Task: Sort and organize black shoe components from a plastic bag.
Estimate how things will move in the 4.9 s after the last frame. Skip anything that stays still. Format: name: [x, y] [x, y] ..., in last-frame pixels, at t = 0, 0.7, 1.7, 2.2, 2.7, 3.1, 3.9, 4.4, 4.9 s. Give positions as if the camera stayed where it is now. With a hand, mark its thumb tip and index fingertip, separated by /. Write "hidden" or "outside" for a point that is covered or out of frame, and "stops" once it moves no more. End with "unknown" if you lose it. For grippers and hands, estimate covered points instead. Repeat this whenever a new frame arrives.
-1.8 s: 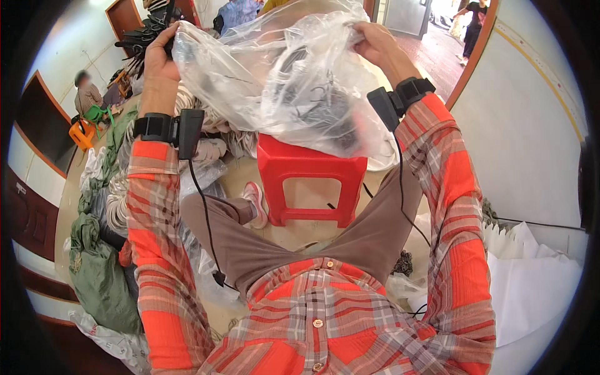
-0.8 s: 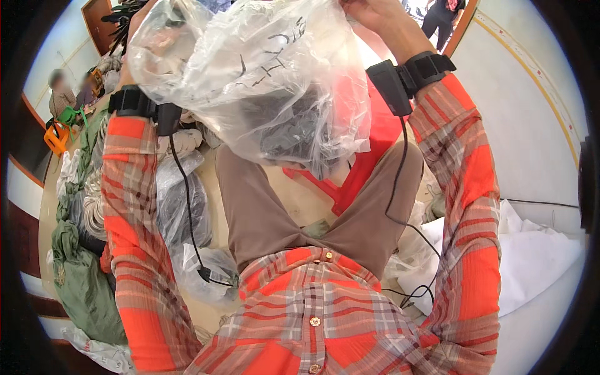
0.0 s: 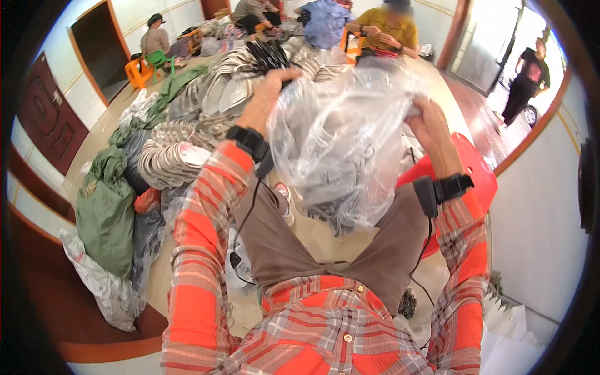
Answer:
clear plastic bag of black straps: [342, 150] [335, 202] [331, 205] [336, 209] [331, 187] stops
bunch of black buckle straps: [269, 56] [279, 186] [294, 190] [305, 185] [309, 198] [300, 208] [307, 209] stops
left hand: [298, 73]/[303, 79] [293, 200]/[292, 199] [305, 197]/[302, 193] [315, 187]/[320, 189] [330, 208]/[333, 200] [321, 220]/[321, 217] [328, 221]/[330, 218] [330, 222]/[331, 219] [323, 222]/[326, 220]
right hand: [415, 99]/[407, 92] [382, 205]/[379, 202] [352, 207]/[357, 198] [349, 245]/[347, 243] [335, 198]/[330, 200] [338, 210]/[331, 207] [345, 207]/[340, 205] [334, 207]/[332, 209] [339, 202]/[337, 206]

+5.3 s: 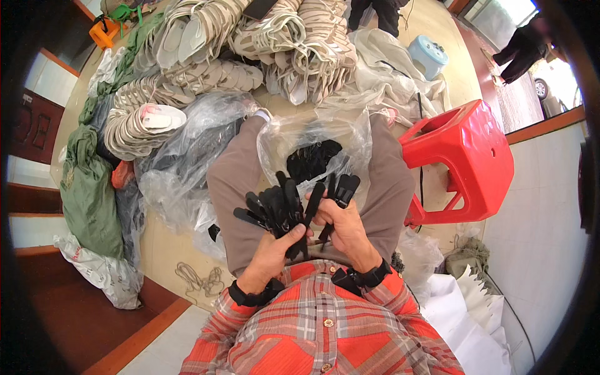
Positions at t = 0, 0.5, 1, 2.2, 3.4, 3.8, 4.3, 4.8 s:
bunch of black buckle straps: [281, 211] [274, 210] [289, 209] [292, 208] [307, 208] [304, 209] [309, 209] [316, 207]
left hand: [303, 228]/[306, 220] [299, 224]/[303, 216] [296, 228]/[304, 222] [298, 225]/[296, 215] [299, 226]/[292, 214] [300, 225]/[302, 219] [296, 222]/[297, 219] [290, 226]/[294, 213]
right hand: [318, 200]/[313, 199] [337, 184]/[325, 193] [306, 216]/[308, 212] [303, 215]/[303, 202] [323, 202]/[321, 197] [302, 217]/[305, 196] [304, 215]/[308, 196] [308, 210]/[308, 199]

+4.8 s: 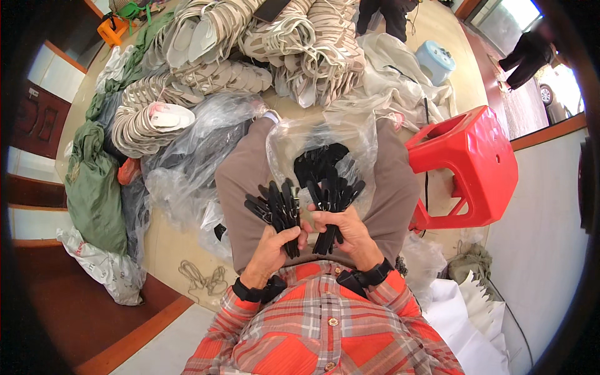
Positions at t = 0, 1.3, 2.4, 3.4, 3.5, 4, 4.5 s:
bunch of black buckle straps: [323, 208] [326, 208] [330, 204] [337, 202] [341, 202] [324, 207] [327, 204]
right hand: [316, 211]/[316, 200] [320, 210]/[323, 187] [318, 209]/[324, 187] [327, 203]/[322, 200] [331, 204]/[328, 199] [311, 214]/[309, 205] [316, 212]/[315, 199]

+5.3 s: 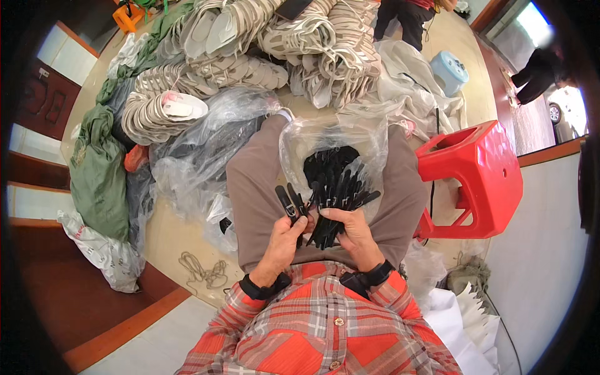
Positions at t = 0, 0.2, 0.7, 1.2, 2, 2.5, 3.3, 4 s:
clear plastic bag of black straps: [333, 157] [333, 157] [333, 157] [333, 157] [333, 157] [327, 153] [330, 173] [332, 165]
bunch of black buckle straps: [335, 202] [321, 194] [324, 179] [327, 124] [293, 116] [296, 111] stops
single black buckle strap: hidden hidden [296, 195] [282, 183] [296, 193] [287, 193] [261, 175] [283, 162]
left hand: [305, 217]/[312, 218] [306, 210]/[313, 207] [307, 204]/[314, 198] [298, 187]/[295, 189] [314, 196]/[312, 198] [302, 193]/[301, 195] [282, 173]/[277, 172] [294, 159]/[294, 161]
right hand: [323, 212]/[326, 193] [308, 205]/[316, 185] [315, 197]/[315, 186] [317, 143]/[320, 132] [298, 137]/[303, 112] [328, 125]/[326, 120] [323, 161]/[331, 157] [317, 152]/[335, 147]

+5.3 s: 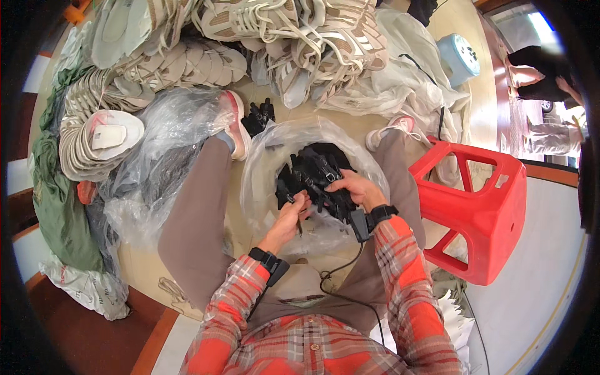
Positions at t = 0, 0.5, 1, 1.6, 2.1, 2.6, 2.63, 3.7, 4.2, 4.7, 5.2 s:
bunch of black buckle straps: [321, 180] [296, 203] [286, 268] [256, 293] [251, 266] [273, 300] [277, 307] [281, 326] [287, 332] [283, 330] [280, 325]
left hand: [301, 193]/[309, 194] [311, 212]/[320, 206] [282, 252]/[291, 244] [255, 298]/[268, 283] [252, 276]/[263, 262] [282, 315]/[291, 299] [286, 320]/[296, 304] [290, 334]/[301, 314] [306, 345]/[312, 330] [302, 344]/[303, 325] [298, 341]/[298, 322]
right hand: [329, 190]/[321, 177] [303, 236]/[316, 204] [318, 305]/[316, 287] [320, 248]/[308, 243] [330, 227]/[328, 226] [326, 322]/[328, 311] [321, 329]/[323, 318] [302, 345]/[308, 329] [315, 341]/[315, 340] [324, 332]/[321, 328] [341, 330]/[336, 320]

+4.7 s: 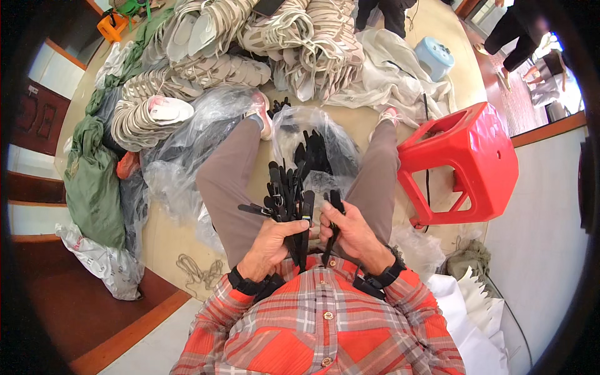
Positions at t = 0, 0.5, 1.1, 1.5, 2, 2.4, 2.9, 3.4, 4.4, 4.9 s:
bunch of black buckle straps: [290, 206] [287, 204] [287, 205] [285, 208] [286, 211] [285, 208] [291, 208] [281, 208] [302, 209] [290, 203]
left hand: [306, 224]/[308, 208] [302, 222]/[303, 207] [305, 229]/[304, 208] [298, 231]/[303, 203] [295, 235]/[301, 204] [302, 231]/[304, 204] [305, 230]/[307, 209] [299, 219]/[298, 205] [307, 224]/[311, 217] [306, 224]/[301, 215]
right hand: [325, 207]/[324, 211] [338, 195]/[335, 194] [343, 181]/[338, 184] [378, 173]/[371, 179] [308, 231]/[308, 228] [324, 199]/[321, 200] [311, 207]/[309, 202] [344, 198]/[345, 190] [312, 209]/[318, 196] [340, 195]/[342, 183]

